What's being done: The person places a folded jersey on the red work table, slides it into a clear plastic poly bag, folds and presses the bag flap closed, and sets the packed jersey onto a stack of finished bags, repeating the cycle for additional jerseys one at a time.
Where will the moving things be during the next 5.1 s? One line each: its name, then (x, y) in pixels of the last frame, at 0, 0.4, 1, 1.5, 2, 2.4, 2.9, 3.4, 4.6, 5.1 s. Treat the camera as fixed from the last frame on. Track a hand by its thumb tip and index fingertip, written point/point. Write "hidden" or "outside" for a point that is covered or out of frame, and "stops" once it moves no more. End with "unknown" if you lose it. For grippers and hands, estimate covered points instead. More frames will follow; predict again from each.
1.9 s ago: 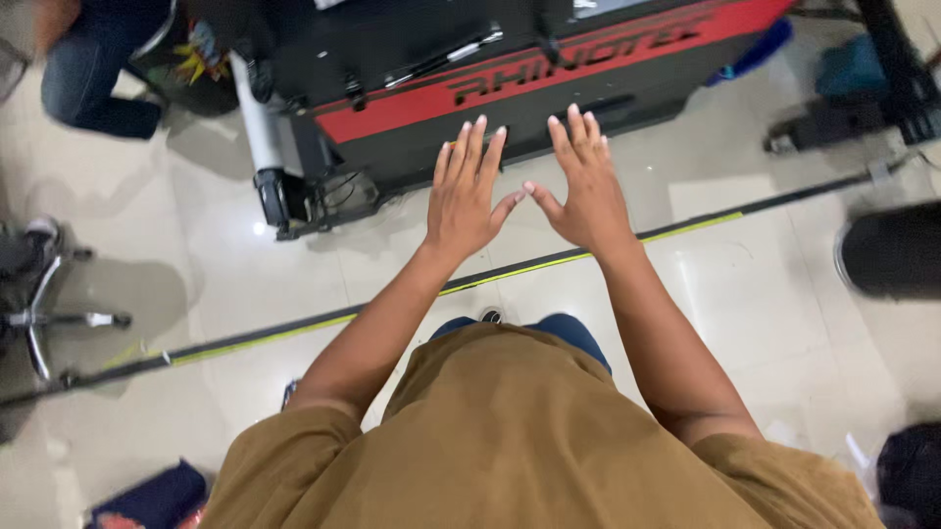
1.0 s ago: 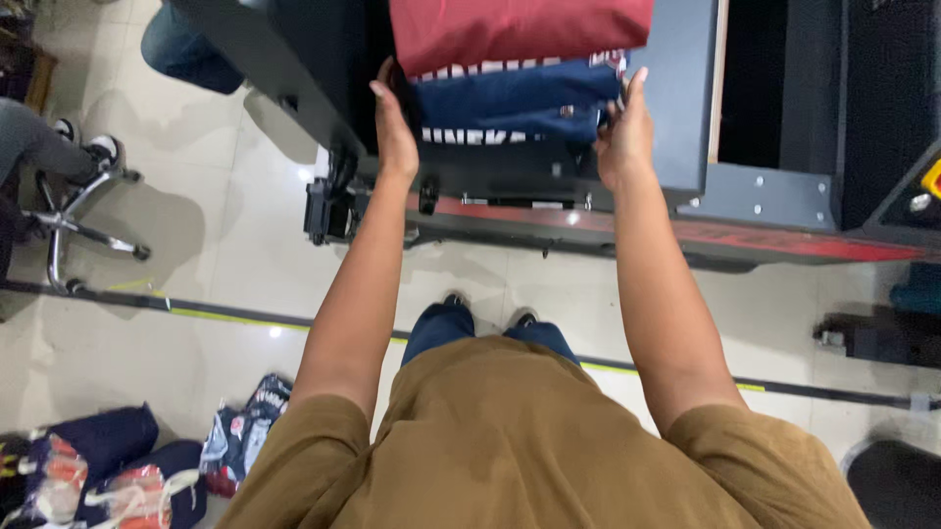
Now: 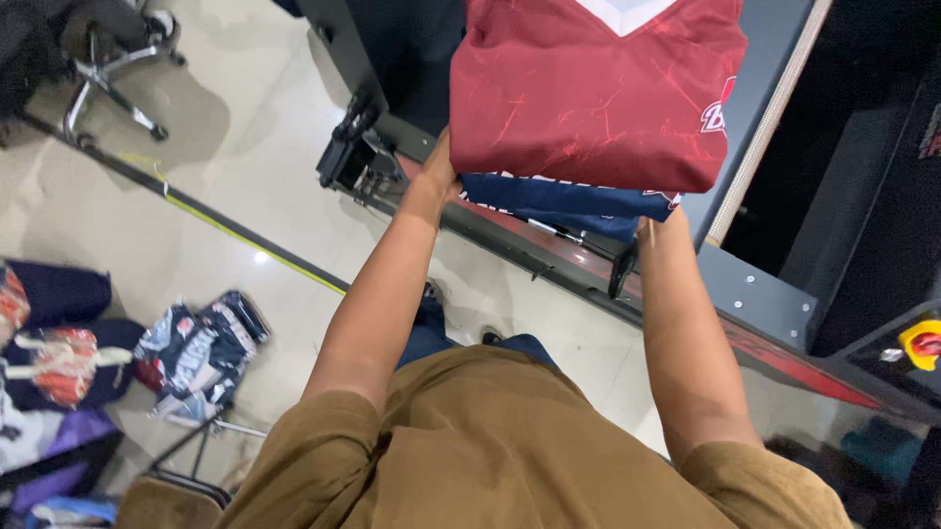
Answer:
maroon jersey with white collar: (595, 81) (513, 153) (200, 361) outside outside outside outside outside outside outside
stack of folded navy jerseys: (566, 200) (529, 277) (326, 418) outside outside outside outside hidden hidden outside
left hand: (470, 105)/(489, 99) (414, 207)/(412, 175) (190, 484)/(169, 465) outside outside outside outside outside outside outside
right hand: (660, 104)/(624, 99) (576, 145)/(538, 145) (234, 317)/(219, 338) outside outside outside outside outside outside outside

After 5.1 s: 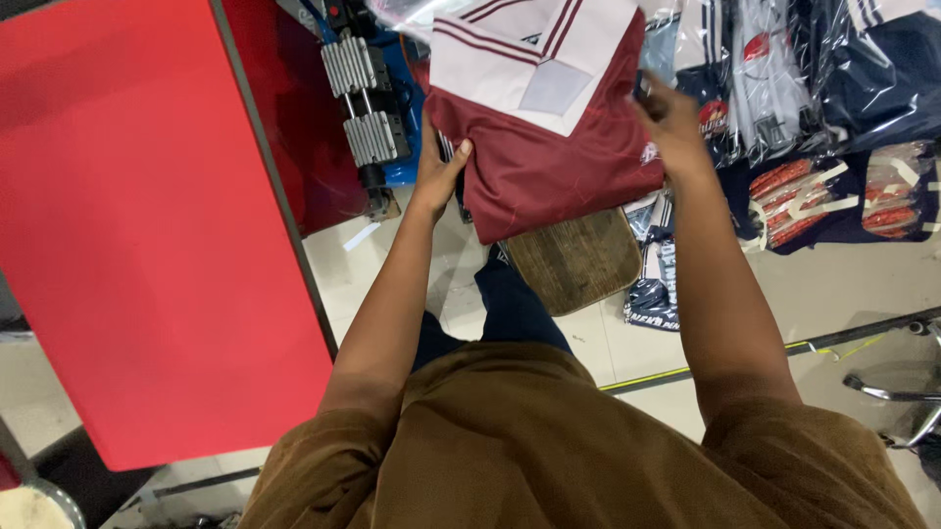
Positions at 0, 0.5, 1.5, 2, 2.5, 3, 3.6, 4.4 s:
maroon jersey with white collar: (541, 110) (545, 101) (544, 73) (494, 152) (387, 313) (220, 280) (230, 289) (227, 300)
stack of folded navy jerseys: (463, 184) (451, 159) (559, 110) stops
left hand: (482, 128)/(430, 80) (479, 144)/(429, 94) (520, 179)/(538, 169) (466, 134)/(505, 116) (304, 286)/(342, 232) (127, 304)/(112, 254) (177, 301)/(119, 269) (174, 311)/(117, 284)
right hand: (617, 91)/(633, 56) (555, 215)/(518, 141) (555, 163)/(548, 104) (475, 233)/(475, 167) (368, 271)/(344, 217) (252, 262)/(258, 224) (383, 147)/(392, 138) outside

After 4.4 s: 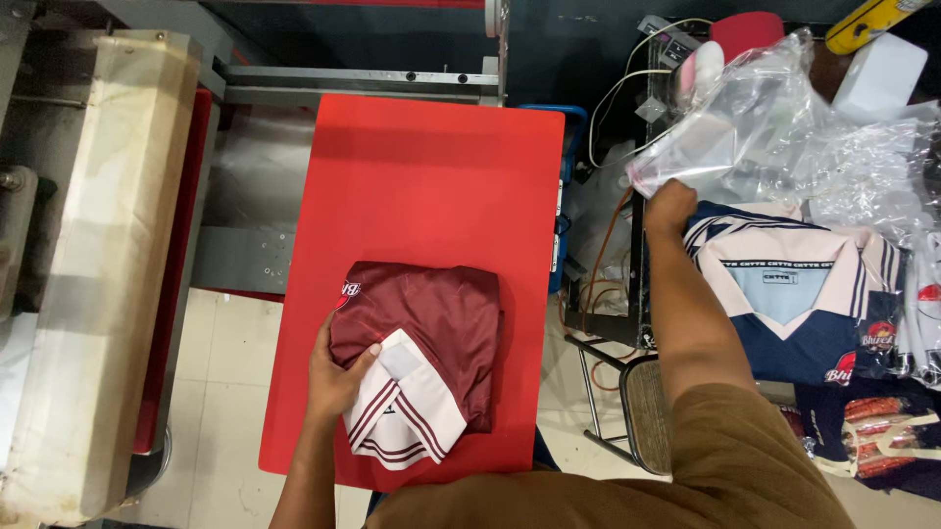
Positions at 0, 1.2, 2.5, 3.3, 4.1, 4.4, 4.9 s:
clear plastic poly bag: (713, 129) (724, 148) (368, 338) (367, 364) (428, 324) (432, 313) (382, 349)
left hand: (378, 346)/(341, 307) (696, 156)/(689, 162) (338, 336)/(334, 324) (275, 427)/(246, 450) (365, 442)/(394, 419) (393, 399)/(422, 376) (324, 470)/(352, 452)
right hand: (660, 178)/(665, 180) (697, 158)/(702, 155) (337, 361)/(347, 345) (410, 408)/(434, 406) (417, 395)/(427, 397) (434, 384)/(436, 387) (428, 436)/(422, 435)

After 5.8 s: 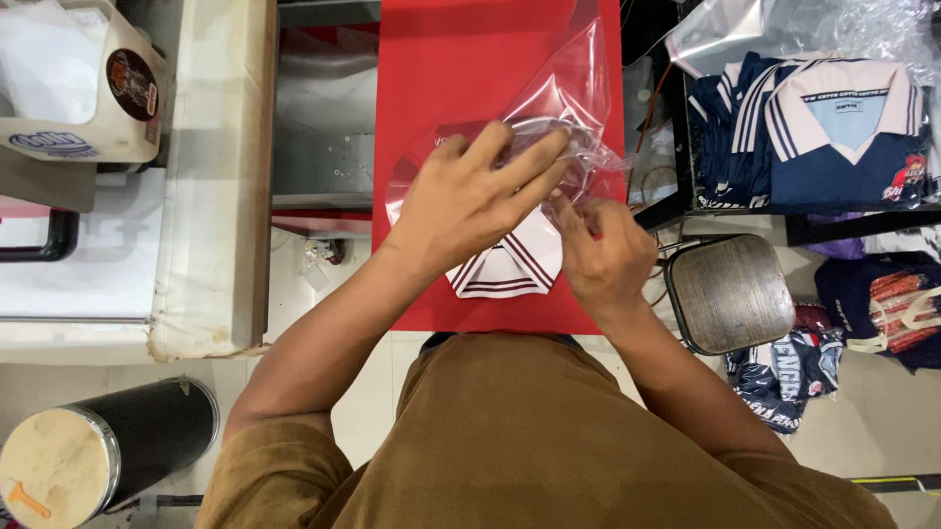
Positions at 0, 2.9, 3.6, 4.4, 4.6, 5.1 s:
clear plastic poly bag: (544, 125) (586, 187) (528, 167) (514, 171) (513, 171) (524, 140)
left hand: (525, 188)/(550, 158) (381, 231)/(313, 171) (439, 215)/(427, 192) (515, 279)/(515, 250) (515, 266)/(525, 248) (528, 221)/(529, 212)
right hand: (564, 212)/(555, 194) outside (601, 209)/(630, 170) (626, 226)/(615, 208) (584, 238)/(597, 213) (555, 218)/(552, 210)

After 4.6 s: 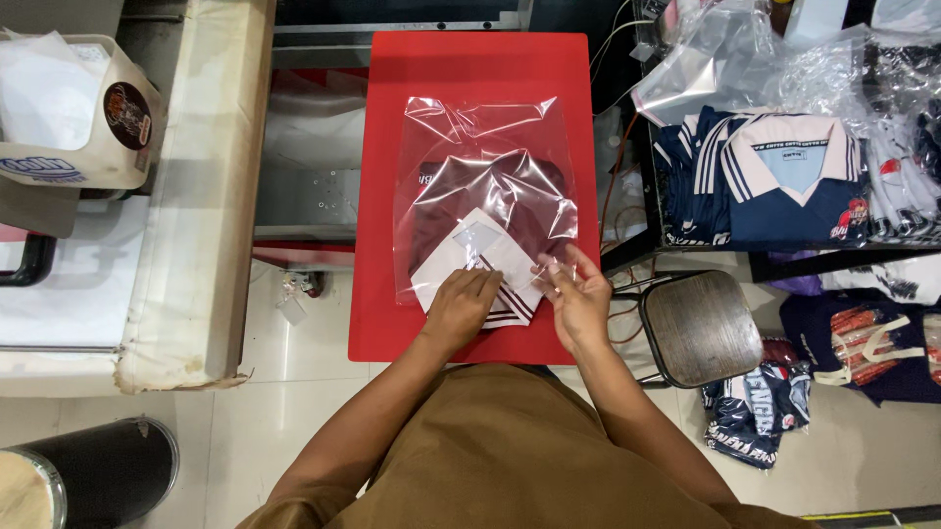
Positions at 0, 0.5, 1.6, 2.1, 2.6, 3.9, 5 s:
maroon jersey with white collar: (488, 235) (488, 235) (488, 235) (509, 266) (511, 255) (506, 220) (551, 313)
clear plastic poly bag: (488, 198) (497, 168) (493, 158) (491, 161) (491, 161) (491, 161) (514, 153)
left hand: (489, 289)/(500, 272) (502, 244)/(502, 235) (471, 246)/(501, 225) (456, 309)/(426, 291) (487, 290)/(473, 275) (468, 282)/(468, 267) (451, 210)/(472, 194)
right hand: (557, 263)/(569, 240) (528, 243)/(525, 236) (512, 267)/(550, 239) (559, 280)/(558, 264) (545, 287)/(537, 262) (515, 271)/(515, 236) (624, 365)/(616, 304)

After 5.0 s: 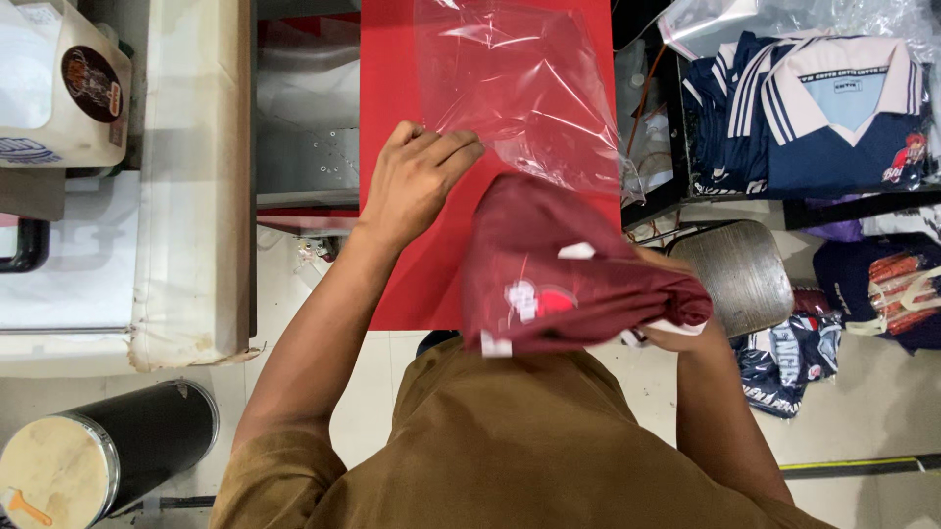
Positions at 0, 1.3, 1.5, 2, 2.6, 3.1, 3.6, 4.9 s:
maroon jersey with white collar: (566, 272) (567, 246) (574, 214) (572, 221) (570, 231) (526, 187) (554, 200) (511, 173)
clear plastic poly bag: (522, 96) (493, 110) (481, 111) (479, 116) (469, 119) (433, 136) (476, 126) (520, 190)
left hand: (452, 165)/(475, 146) (449, 213)/(477, 180) (460, 215)/(467, 188) (438, 210)/(471, 169) (438, 238)/(481, 196) (580, 283)/(625, 266) (512, 190)/(497, 150) (428, 184)/(513, 184)
right hand: (645, 325)/(637, 261) (613, 265)/(621, 229) (621, 265)/(632, 218) (617, 263)/(629, 222) (612, 273)/(618, 231) (549, 248)/(561, 219) (557, 259)/(565, 228) (539, 258)/(513, 205)

